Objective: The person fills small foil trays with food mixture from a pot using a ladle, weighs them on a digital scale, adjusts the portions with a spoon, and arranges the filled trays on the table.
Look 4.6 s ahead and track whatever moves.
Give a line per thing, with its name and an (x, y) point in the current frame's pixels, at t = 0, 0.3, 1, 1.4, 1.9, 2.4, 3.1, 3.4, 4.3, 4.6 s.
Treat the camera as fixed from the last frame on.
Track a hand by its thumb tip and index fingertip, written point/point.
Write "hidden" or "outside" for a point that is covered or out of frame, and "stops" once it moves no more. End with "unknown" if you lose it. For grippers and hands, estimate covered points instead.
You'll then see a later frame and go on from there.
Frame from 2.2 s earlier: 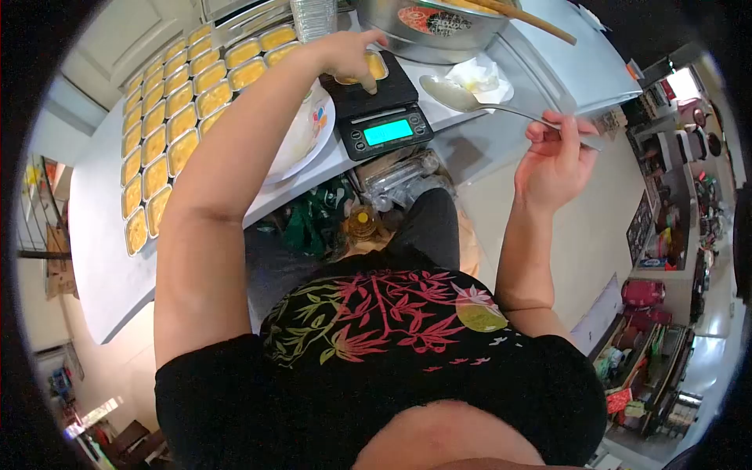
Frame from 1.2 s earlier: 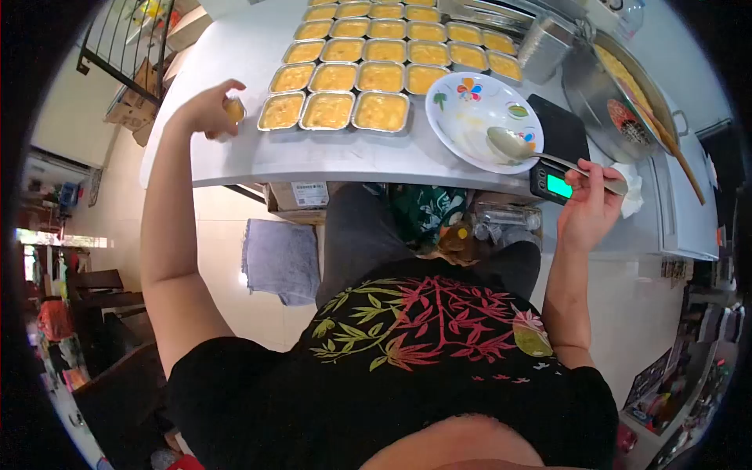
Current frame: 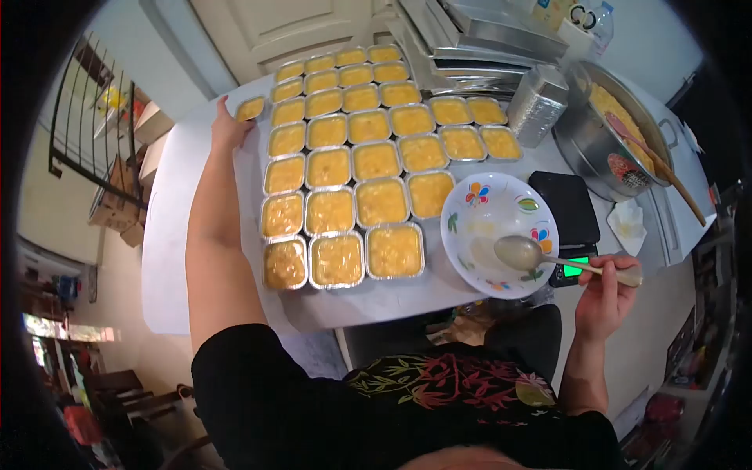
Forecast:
foil tray of yellow mixture: (249, 109) (258, 85) stops
foil tray of yellow mixture: (284, 263) (284, 263) (284, 263) (284, 263) (284, 263) (284, 263) (297, 281) (295, 276) (236, 132) (248, 108)
metal spoon: (564, 262) (565, 255) (549, 250) (552, 251) (548, 237) (545, 230) (533, 247) (533, 246) (524, 246) (524, 246)
left hand: (248, 124)/(223, 96) (256, 99)/(234, 76) (247, 91)/(236, 83) (251, 93)/(255, 94) (246, 93)/(249, 95) (265, 257)/(243, 201) (333, 288)/(282, 278) (324, 288)/(250, 253) (242, 143)/(207, 120) (244, 123)/(215, 106)
right hand: (611, 265)/(617, 259) (617, 260)/(622, 251) (598, 249)/(602, 242) (604, 252)/(608, 245) (599, 239)/(604, 232) (594, 234)/(599, 225) (563, 256)/(575, 247) (566, 260)/(580, 245) (584, 309)/(617, 294) (595, 310)/(623, 298)

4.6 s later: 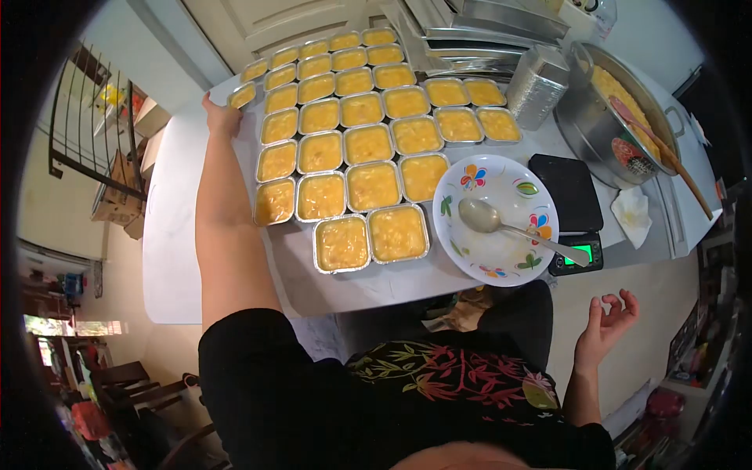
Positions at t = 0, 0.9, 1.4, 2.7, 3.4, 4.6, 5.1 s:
foil tray of yellow mixture: (342, 243) (342, 243) (339, 244) (246, 112) stops
foil tray of yellow mixture: (397, 233) (397, 233) (397, 233) (397, 233) (397, 233) (240, 242) (238, 162)
left hand: (238, 112)/(209, 96) (336, 254)/(292, 227) (363, 262)/(306, 223) (257, 127)/(215, 103) (400, 271)/(370, 226) (250, 251)/(201, 219) (253, 162)/(208, 143)
right hand: (596, 301)/(625, 291) (587, 281)/(619, 271) (601, 306)/(634, 297) (593, 298)/(629, 289) (588, 298)/(625, 287) (607, 328)/(639, 320) (611, 334)/(642, 327)

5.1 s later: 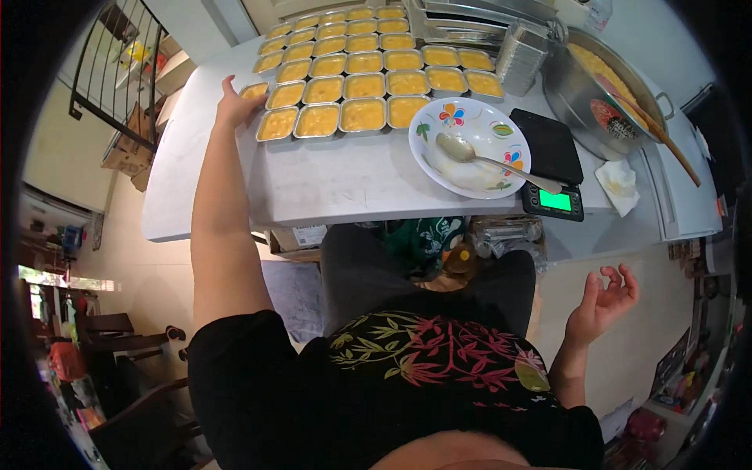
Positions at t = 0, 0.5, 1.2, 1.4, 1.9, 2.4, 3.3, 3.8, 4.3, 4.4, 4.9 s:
foil tray of yellow mixture: (254, 93) (261, 82) stops
small foil tray: hidden hidden hidden (547, 42) (547, 42) (544, 42) (539, 41) (567, 145) stops
left hand: (266, 97)/(231, 79) (270, 88)/(244, 70) (263, 91)/(240, 71) (282, 50)/(278, 45) unknown
right hand: (592, 276)/(626, 269) (588, 275)/(621, 267) (578, 272)/(612, 260) (582, 271)/(616, 262) (609, 195)/(634, 179) unknown

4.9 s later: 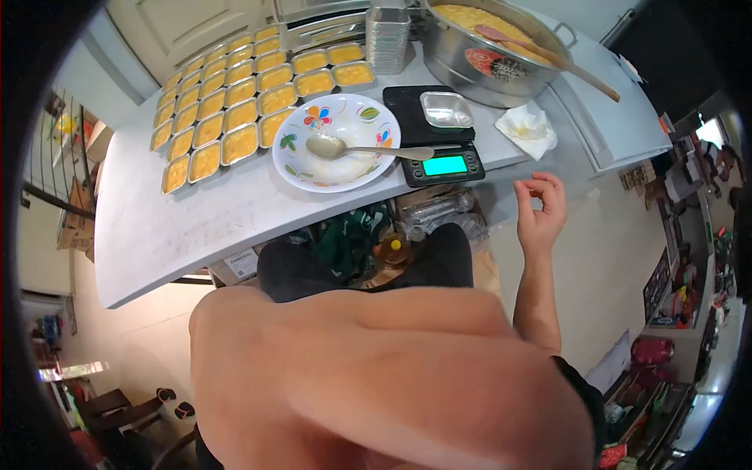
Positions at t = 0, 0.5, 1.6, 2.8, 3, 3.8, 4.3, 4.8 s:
small foil tray: (447, 109) (447, 109) (447, 109) (451, 110) (447, 96) (416, 36) outside outside
pink ladle with wooden handle: (546, 55) (546, 55) (546, 55) (563, 39) (553, 25) (571, 62) (580, 62) (578, 56)
left hand: outside (452, 398)/(432, 403) (399, 245)/(418, 228) (438, 133)/(451, 89) (435, 113)/(445, 77) (411, 54)/(398, 5) outside outside
right hand: (517, 184)/(524, 183) (523, 186)/(529, 183) (589, 100)/(602, 104) (597, 44)/(600, 41) (587, 29)/(591, 31) (587, 63)/(592, 69) (601, 68)/(602, 74) (611, 74)/(613, 81)

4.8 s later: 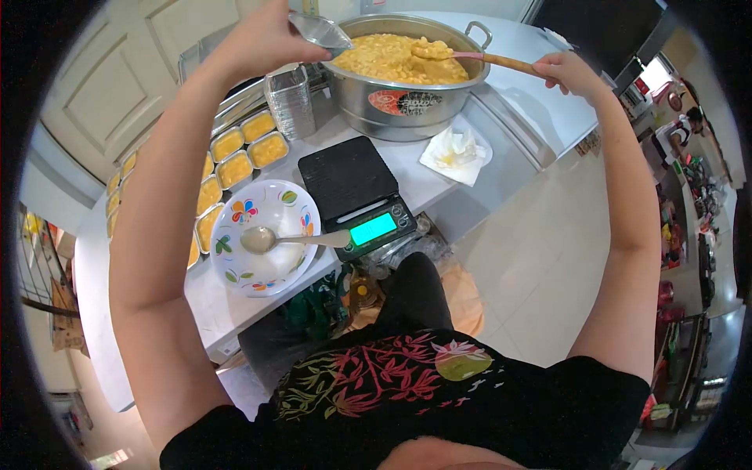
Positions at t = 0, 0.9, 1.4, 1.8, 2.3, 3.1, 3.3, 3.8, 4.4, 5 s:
small foil tray: (318, 33) (401, 34) (392, 33) (385, 33) (378, 32) (353, 148) (351, 153) (345, 159) stops
pink ladle with wooden handle: (493, 59) (494, 15) (482, 12) (480, 4) (476, 10) (446, 51) (473, 38) (407, 53) (445, 61) (456, 64)
left hand: (324, 56)/outside (409, 40)/outside (400, 44)/outside (393, 46)/outside (388, 43)/outside (351, 165)/(325, 99) (347, 179)/(329, 107) (294, 211)/(290, 172) outside outside
right hand: (534, 66)/(538, 73) (545, 24)/(553, 23) (547, 30)/(554, 26) (550, 31)/(555, 26) (538, 32)/(542, 26) (471, 42)/(478, 40) (507, 30)/(509, 21) (426, 45)/(427, 46) (464, 50)/(470, 45) (505, 50)/(510, 38)

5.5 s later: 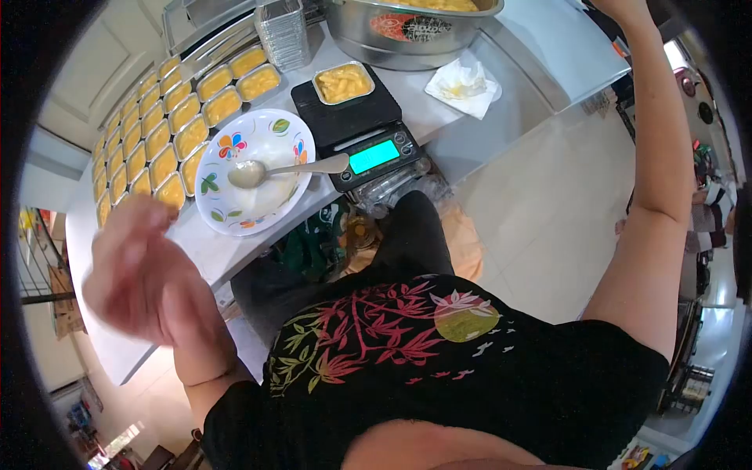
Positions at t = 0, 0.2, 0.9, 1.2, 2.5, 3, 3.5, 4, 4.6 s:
small foil tray: (343, 83) (343, 83) (349, 79) (347, 70) (338, 71) (341, 68) (339, 68) (337, 72) (328, 75)
left hand: (179, 280)/(129, 241) (262, 140)/(241, 79) (349, 104)/(349, 40) (349, 93)/(340, 31) (339, 97)/(322, 32) (348, 95)/(326, 30) (348, 96)/(325, 28) (343, 100)/(322, 29) (335, 104)/(315, 32)

